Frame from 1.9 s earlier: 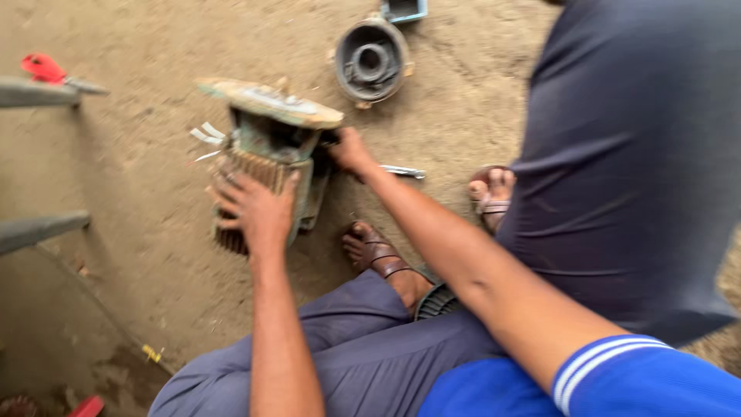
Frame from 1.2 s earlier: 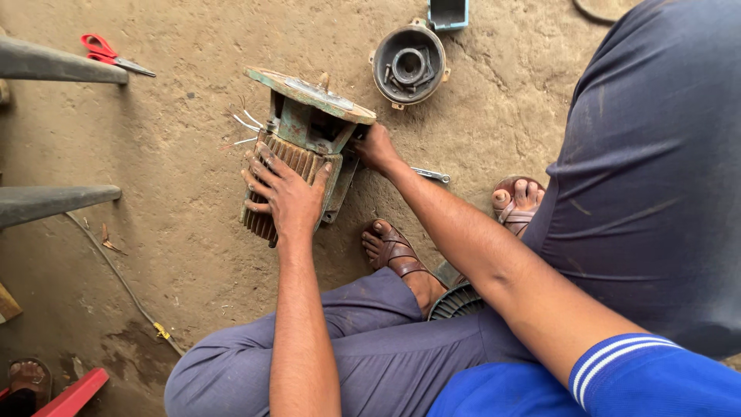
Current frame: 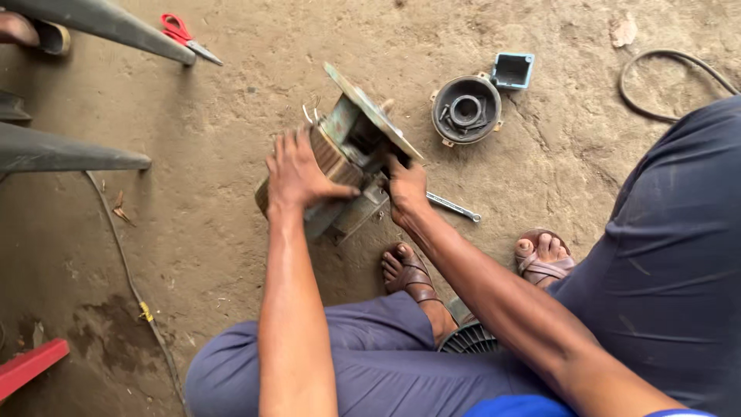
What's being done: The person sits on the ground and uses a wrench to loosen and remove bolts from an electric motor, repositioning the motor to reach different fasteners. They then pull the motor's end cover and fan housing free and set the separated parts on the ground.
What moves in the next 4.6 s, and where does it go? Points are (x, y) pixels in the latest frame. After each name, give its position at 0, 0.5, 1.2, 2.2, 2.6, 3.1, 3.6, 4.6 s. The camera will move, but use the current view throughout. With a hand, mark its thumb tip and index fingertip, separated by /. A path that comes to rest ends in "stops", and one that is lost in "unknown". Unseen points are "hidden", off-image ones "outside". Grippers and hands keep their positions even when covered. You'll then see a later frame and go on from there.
green finned electric motor: (333, 162) (310, 142) (319, 142) (325, 144) stops
silver ring wrench: (447, 204) (447, 204) (426, 180) (401, 153) (390, 140) (401, 177) hidden hidden
left hand: (356, 194)/(299, 124) (319, 134)/(261, 118) (325, 113)/(254, 98) (340, 123)/(268, 109) (340, 121)/(269, 107) (342, 123)/(273, 107) (341, 123)/(275, 112) (340, 123)/(276, 113)
right hand: (382, 155)/(380, 151) (384, 150)/(386, 141) (428, 187)/(433, 181) (409, 162)/(379, 132) (406, 144)/(400, 143) (388, 149)/(399, 150) (389, 144)/(380, 139) (393, 147)/(393, 148)

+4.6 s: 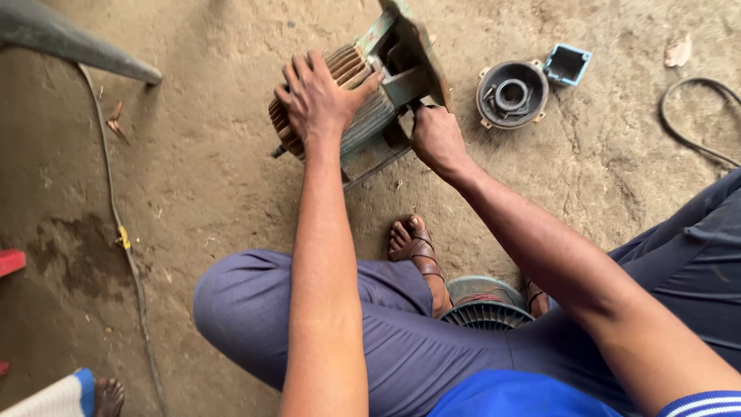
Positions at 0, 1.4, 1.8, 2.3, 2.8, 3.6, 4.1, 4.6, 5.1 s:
right hand: (422, 121)/(421, 123) (424, 116)/(415, 104) (412, 120)/(412, 120) (418, 113)/(420, 121) (420, 120)/(420, 114) (416, 110)/(412, 104) (423, 115)/(427, 125) (413, 115)/(417, 108) (403, 136)/(427, 126)

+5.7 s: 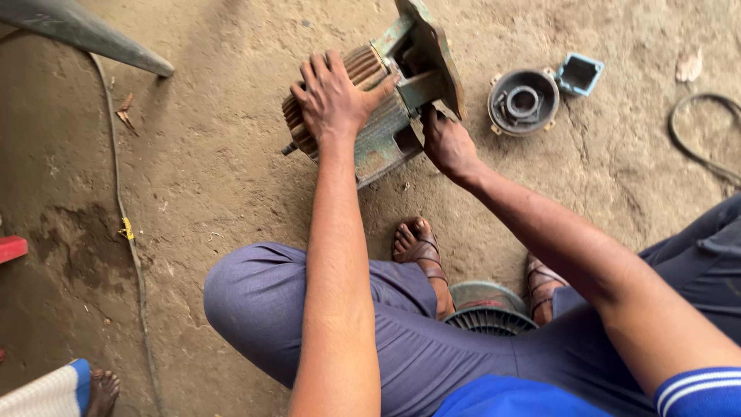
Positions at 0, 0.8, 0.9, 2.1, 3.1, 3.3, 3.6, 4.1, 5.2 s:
silver ring wrench: hidden hidden hidden (438, 124) (457, 148) (456, 148) (456, 149) (455, 151) hidden
right hand: (428, 124)/(429, 103) (430, 124)/(426, 120) (428, 125)/(425, 114) (434, 119)/(433, 123) (440, 124)/(441, 123) (435, 118)/(434, 119) (434, 118)/(433, 127) (438, 122)/(442, 131) (433, 124)/(432, 114)

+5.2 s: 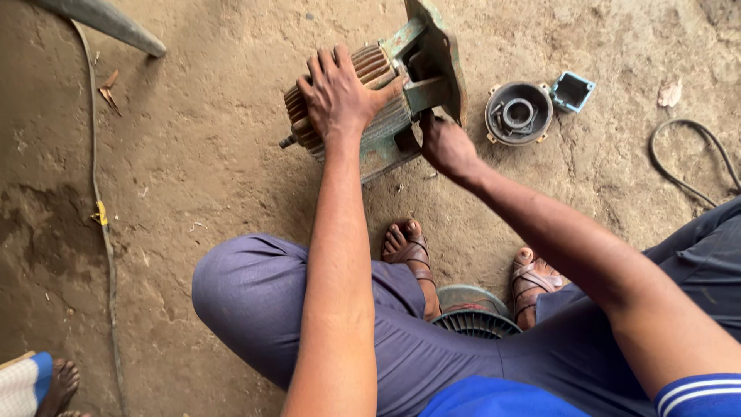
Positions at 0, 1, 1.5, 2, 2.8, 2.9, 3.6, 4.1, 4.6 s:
green finned electric motor: (374, 100) (368, 100) (363, 84) (368, 83) (375, 97) (374, 102) (372, 118) (373, 129) (375, 137)
silver ring wrench: hidden hidden (448, 149) hidden hidden hidden hidden (451, 155) (442, 167)
left hand: (405, 81)/(336, 41) (407, 74)/(336, 34) (403, 67)/(340, 43) (401, 70)/(333, 36) (381, 49)/(334, 31) (366, 54)/(338, 42) (380, 66)/(342, 43) (386, 66)/(346, 53) (394, 74)/(357, 68)
right hand: (428, 128)/(427, 119) (429, 125)/(432, 121) (436, 125)/(437, 140) (425, 124)/(425, 110) (428, 128)/(427, 116) (426, 125)/(424, 111) (428, 139)/(442, 124) (445, 184)/(459, 178) (426, 191)/(448, 195)

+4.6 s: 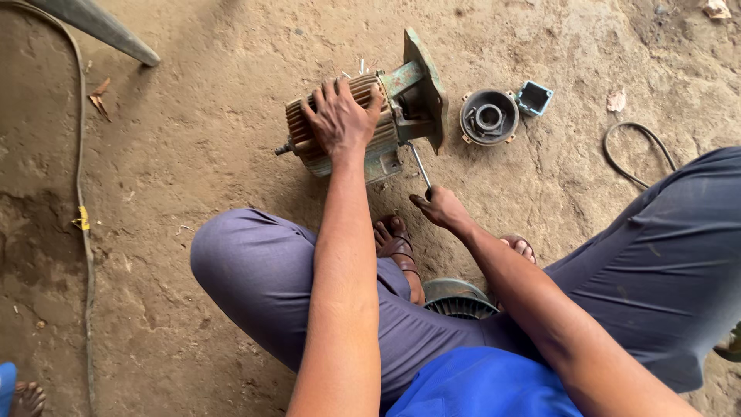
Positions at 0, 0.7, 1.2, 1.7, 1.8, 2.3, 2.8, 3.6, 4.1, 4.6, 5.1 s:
green finned electric motor: (365, 116) (371, 142) (367, 123) (381, 139) (383, 122) (383, 122) (383, 122) (383, 122) (335, 172) (384, 150) (377, 145)
silver ring wrench: (423, 173) (427, 185) (427, 181) (420, 173) hidden hidden hidden (420, 181) (428, 182) (436, 184) (424, 182)
left hand: (377, 82)/(342, 78) (389, 122)/(351, 106) (380, 95)/(346, 96) (374, 110)/(349, 117) (368, 66)/(359, 76) (500, 245)/(529, 174) (505, 205)/(523, 165) (402, 28)/(377, 64) (338, 85)/(327, 108) (332, 103)/(311, 119) (395, 127)/(372, 116)
right hand: (409, 194)/(429, 200) (420, 195)/(432, 215) (422, 193)/(438, 217) (392, 217)/(398, 202) (393, 198)/(403, 185) (444, 233)/(462, 215) (464, 195)/(475, 186) (413, 180)/(419, 191) (353, 119)/(360, 127) (415, 165)/(420, 171) (414, 181)/(417, 183)

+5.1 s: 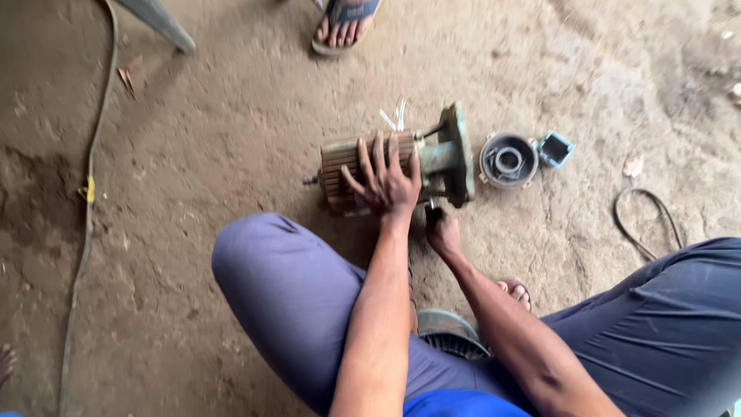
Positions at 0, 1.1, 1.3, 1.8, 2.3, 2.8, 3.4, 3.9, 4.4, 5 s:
silver ring wrench: (433, 210) (466, 243) (526, 204) (490, 78) (451, 106) (455, 129) (442, 87) (454, 59) (454, 134) (443, 88)
left hand: (416, 154)/(394, 138) (403, 157)/(390, 143) (404, 148)/(389, 139) (437, 149)/(397, 139) (447, 153)/(400, 143) (449, 153)/(403, 138) (448, 153)/(406, 138) (448, 156)/(409, 145) (440, 156)/(406, 141) (437, 159)/(405, 142)
right hand: (423, 207)/(425, 208) (488, 261)/(463, 264) (525, 251)/(523, 229) (519, 34)/(496, 58) (471, 68)/(457, 94) (471, 93)/(464, 125) (446, 41)/(441, 63) (452, 18)/(439, 37) (479, 106)/(468, 130) (472, 14)/(440, 58)

